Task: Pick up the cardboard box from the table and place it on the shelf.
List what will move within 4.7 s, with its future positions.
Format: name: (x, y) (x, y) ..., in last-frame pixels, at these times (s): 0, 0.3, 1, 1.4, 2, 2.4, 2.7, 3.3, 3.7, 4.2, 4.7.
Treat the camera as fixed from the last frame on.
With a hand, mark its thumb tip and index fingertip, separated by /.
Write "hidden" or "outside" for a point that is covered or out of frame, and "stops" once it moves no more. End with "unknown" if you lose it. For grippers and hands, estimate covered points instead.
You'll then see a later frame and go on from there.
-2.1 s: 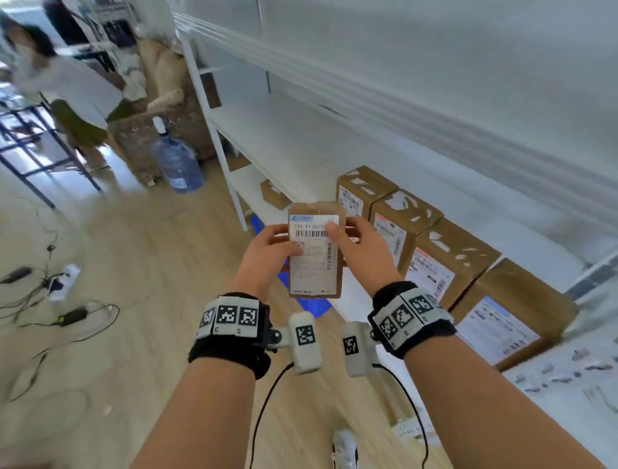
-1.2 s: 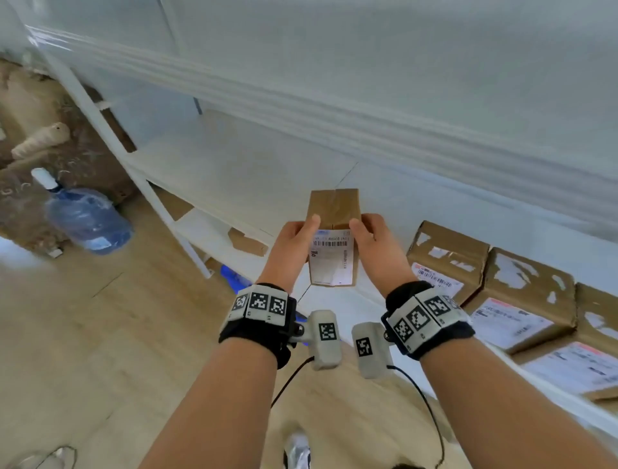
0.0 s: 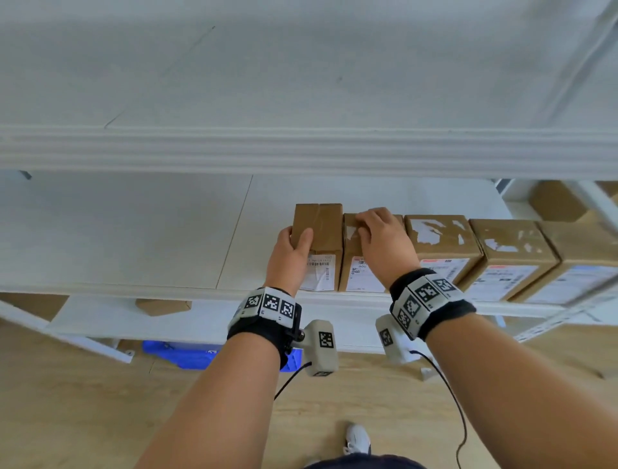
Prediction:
left hand: (314, 224)/(301, 227) (314, 224)/(298, 219) (463, 251)/(469, 236) outside outside outside outside outside outside outside outside
right hand: (365, 228)/(359, 219) (366, 226)/(358, 214) (524, 297)/(517, 276) outside outside outside outside outside outside outside outside

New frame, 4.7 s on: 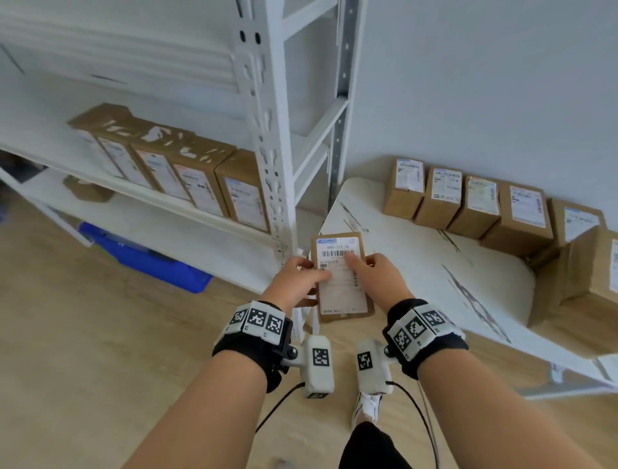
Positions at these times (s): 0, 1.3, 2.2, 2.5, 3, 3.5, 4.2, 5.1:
small cardboard box with white label: (341, 276) (17, 197) (13, 118) (31, 118) (41, 116) (54, 118) (52, 121) hidden
left hand: (331, 273)/(317, 266) outside outside/(15, 115) (22, 109)/(37, 116) (38, 101)/(59, 110) (51, 101)/(75, 112) (48, 92)/(65, 81) (209, 242)/(228, 246)
right hand: (348, 250)/(357, 262) outside/(28, 173) (22, 111)/(45, 109) (41, 113)/(60, 104) (78, 110)/(92, 103) (81, 115)/(98, 111) (76, 122)/(86, 108) (227, 303)/(246, 283)

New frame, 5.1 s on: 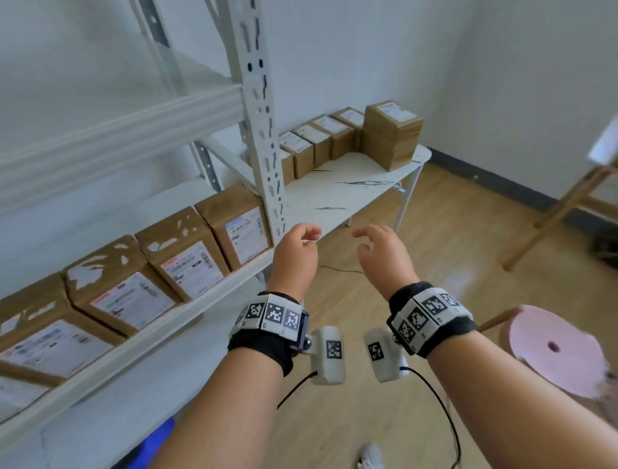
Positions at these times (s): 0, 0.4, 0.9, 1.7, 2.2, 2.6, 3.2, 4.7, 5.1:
small cardboard box with white label: (286, 166) (286, 166) (286, 166) (286, 166) (273, 157) (275, 170) (302, 184) outside outside
left hand: (308, 242)/(322, 227) (357, 196)/(368, 185) (376, 133)/(382, 128) (303, 143)/(305, 140) (271, 157)/(268, 155) (268, 166)/(264, 168) (303, 178)/(296, 185) outside outside
right hand: (367, 243)/(353, 231) (408, 193)/(396, 186) (416, 135)/(407, 130) (333, 127)/(322, 125) (288, 143)/(278, 142) (286, 155)/(284, 160) (300, 166)/(307, 174) outside/(198, 463) outside

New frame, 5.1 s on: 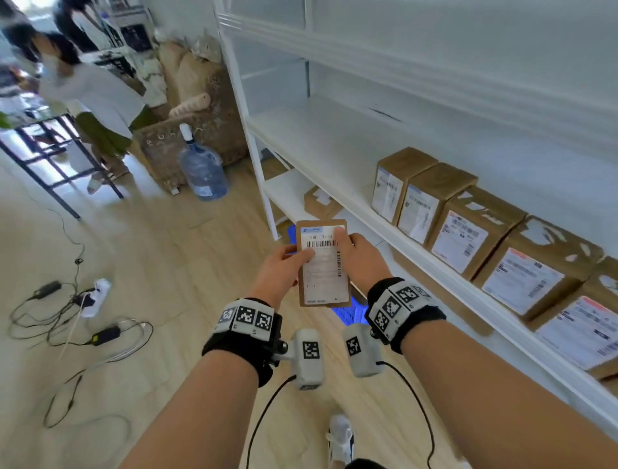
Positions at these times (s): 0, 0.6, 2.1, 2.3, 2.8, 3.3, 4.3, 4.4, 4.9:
small cardboard box with white label: (323, 263) (319, 166) (372, 161) stops
left hand: (314, 251)/(308, 248) (306, 137)/(311, 153) (365, 141)/(371, 147) (368, 140)/(372, 141) (435, 163)/(454, 155) outside outside outside outside
right hand: (339, 225)/(337, 245) (334, 137)/(337, 158) (393, 163)/(401, 158) (396, 160)/(401, 152) (473, 215)/(477, 204) outside unknown

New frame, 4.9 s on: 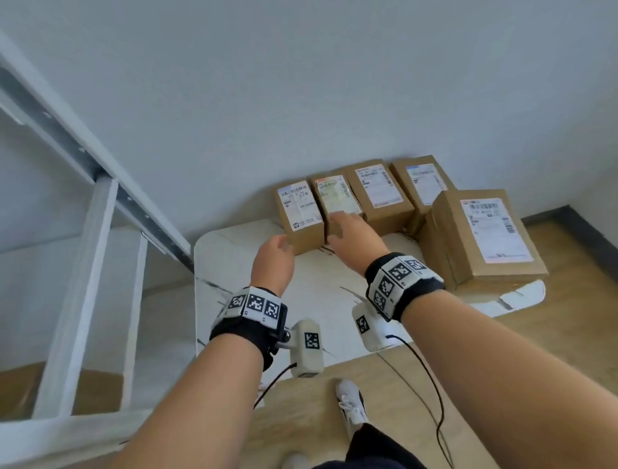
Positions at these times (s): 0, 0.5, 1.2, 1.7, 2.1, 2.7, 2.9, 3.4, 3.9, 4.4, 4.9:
small cardboard box with white barcode label: (299, 215) (297, 211) (281, 269) (283, 293) (269, 388) outside outside outside outside outside outside
left hand: (287, 244)/(285, 233) (288, 230)/(292, 225) (272, 265)/(271, 284) (276, 297)/(279, 301) (253, 405)/(260, 408) outside outside outside outside outside outside
right hand: (333, 234)/(329, 214) (310, 212)/(305, 196) (285, 243)/(293, 257) (279, 269)/(292, 282) (255, 372)/(276, 367) outside outside outside outside outside outside

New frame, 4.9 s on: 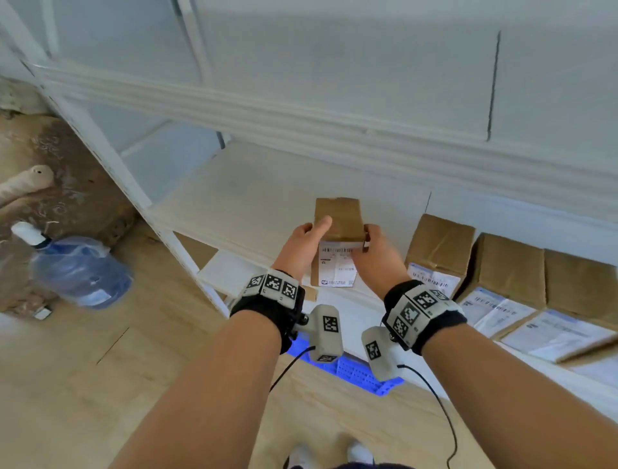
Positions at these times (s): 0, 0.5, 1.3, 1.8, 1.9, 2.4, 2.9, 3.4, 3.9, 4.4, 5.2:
small cardboard box with white barcode label: (338, 242) (363, 240) (386, 249) (386, 253) (386, 253) hidden hidden hidden hidden hidden hidden
left hand: (329, 214)/(327, 228) (358, 212)/(356, 216) (382, 220)/(369, 217) (559, 299)/(600, 273) outside outside unknown
right hand: (360, 249)/(358, 230) (432, 239)/(434, 216) (453, 253)/(448, 232) outside outside unknown

